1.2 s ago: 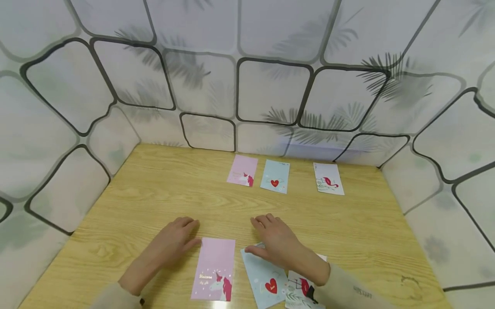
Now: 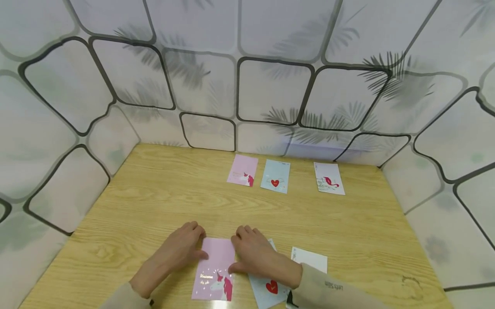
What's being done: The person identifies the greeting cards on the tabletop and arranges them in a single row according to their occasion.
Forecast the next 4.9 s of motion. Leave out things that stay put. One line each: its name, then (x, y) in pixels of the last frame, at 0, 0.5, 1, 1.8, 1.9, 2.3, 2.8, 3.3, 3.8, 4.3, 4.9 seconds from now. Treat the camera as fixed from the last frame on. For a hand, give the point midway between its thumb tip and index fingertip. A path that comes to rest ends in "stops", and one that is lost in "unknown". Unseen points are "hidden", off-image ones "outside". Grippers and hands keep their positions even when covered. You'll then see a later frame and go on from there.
pink unicorn card: (214, 268) (214, 267) (212, 267) (205, 228) (204, 223) (203, 205) (192, 190) (184, 191) (179, 203) (176, 209) (174, 211)
left hand: (206, 248) (207, 247) (207, 241) (197, 203) (195, 197) (189, 178) (181, 165) (175, 168) (170, 181) (168, 190) (164, 193)
right hand: (231, 256) (230, 255) (230, 247) (223, 209) (223, 203) (220, 183) (209, 171) (200, 174) (196, 186) (193, 191) (190, 193)

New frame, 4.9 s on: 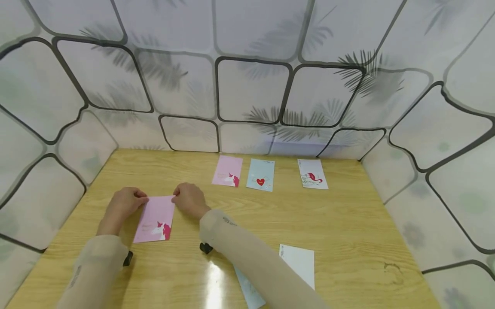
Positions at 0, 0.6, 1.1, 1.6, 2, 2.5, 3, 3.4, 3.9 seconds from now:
left hand: (146, 199) (146, 199) (146, 199) (146, 199) (145, 199) (154, 175) (192, 163) (211, 167) (221, 171)
right hand: (174, 198) (174, 197) (173, 197) (173, 197) (173, 197) (205, 172) (237, 168) stops

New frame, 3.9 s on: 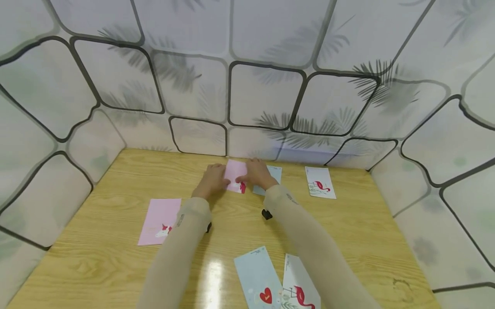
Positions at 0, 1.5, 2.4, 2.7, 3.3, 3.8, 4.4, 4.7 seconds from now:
pink unicorn card: (236, 176) (231, 181) (217, 189) (211, 199) (207, 212) (203, 217) stops
left hand: (228, 174) (222, 161) (210, 163) (204, 171) (198, 184) (194, 190) stops
right hand: (241, 174) (241, 163) (233, 168) (228, 176) (222, 187) (217, 192) (216, 195) (216, 197)

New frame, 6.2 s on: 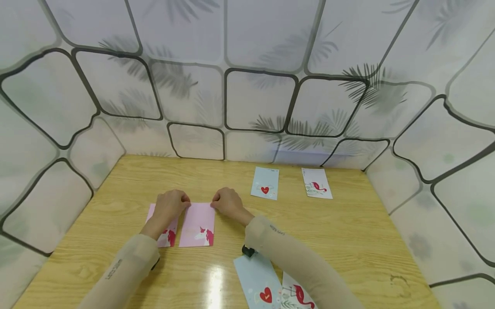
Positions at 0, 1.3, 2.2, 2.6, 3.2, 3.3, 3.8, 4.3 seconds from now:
left hand: (190, 203) (193, 200) (228, 238) (236, 252) (240, 259) (240, 260) (241, 263) (238, 257)
right hand: (213, 204) (233, 197) (256, 228) (260, 243) (258, 258) (258, 259) (258, 260) (260, 249)

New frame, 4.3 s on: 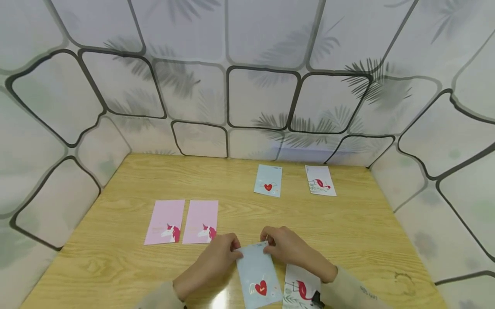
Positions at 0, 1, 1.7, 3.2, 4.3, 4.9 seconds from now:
blue heart card: (259, 275) (246, 217) (240, 215) (237, 221) stops
left hand: (241, 253) (236, 190) (230, 190) (228, 200) stops
right hand: (262, 246) (262, 195) (254, 195) (250, 203) stops

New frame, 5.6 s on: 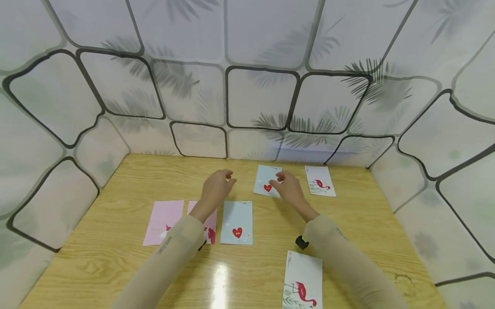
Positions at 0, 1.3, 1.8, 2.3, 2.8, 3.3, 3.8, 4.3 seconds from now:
blue heart card: (268, 181) (268, 180) (268, 180) (266, 175) (265, 176) (266, 179) (269, 189) (273, 205)
left hand: (234, 177) (258, 171) (256, 178) (255, 175) (256, 163) (257, 160) (258, 166) (260, 182)
right hand: (272, 178) (278, 170) (275, 175) (274, 166) (275, 163) (275, 164) (279, 171) (281, 183)

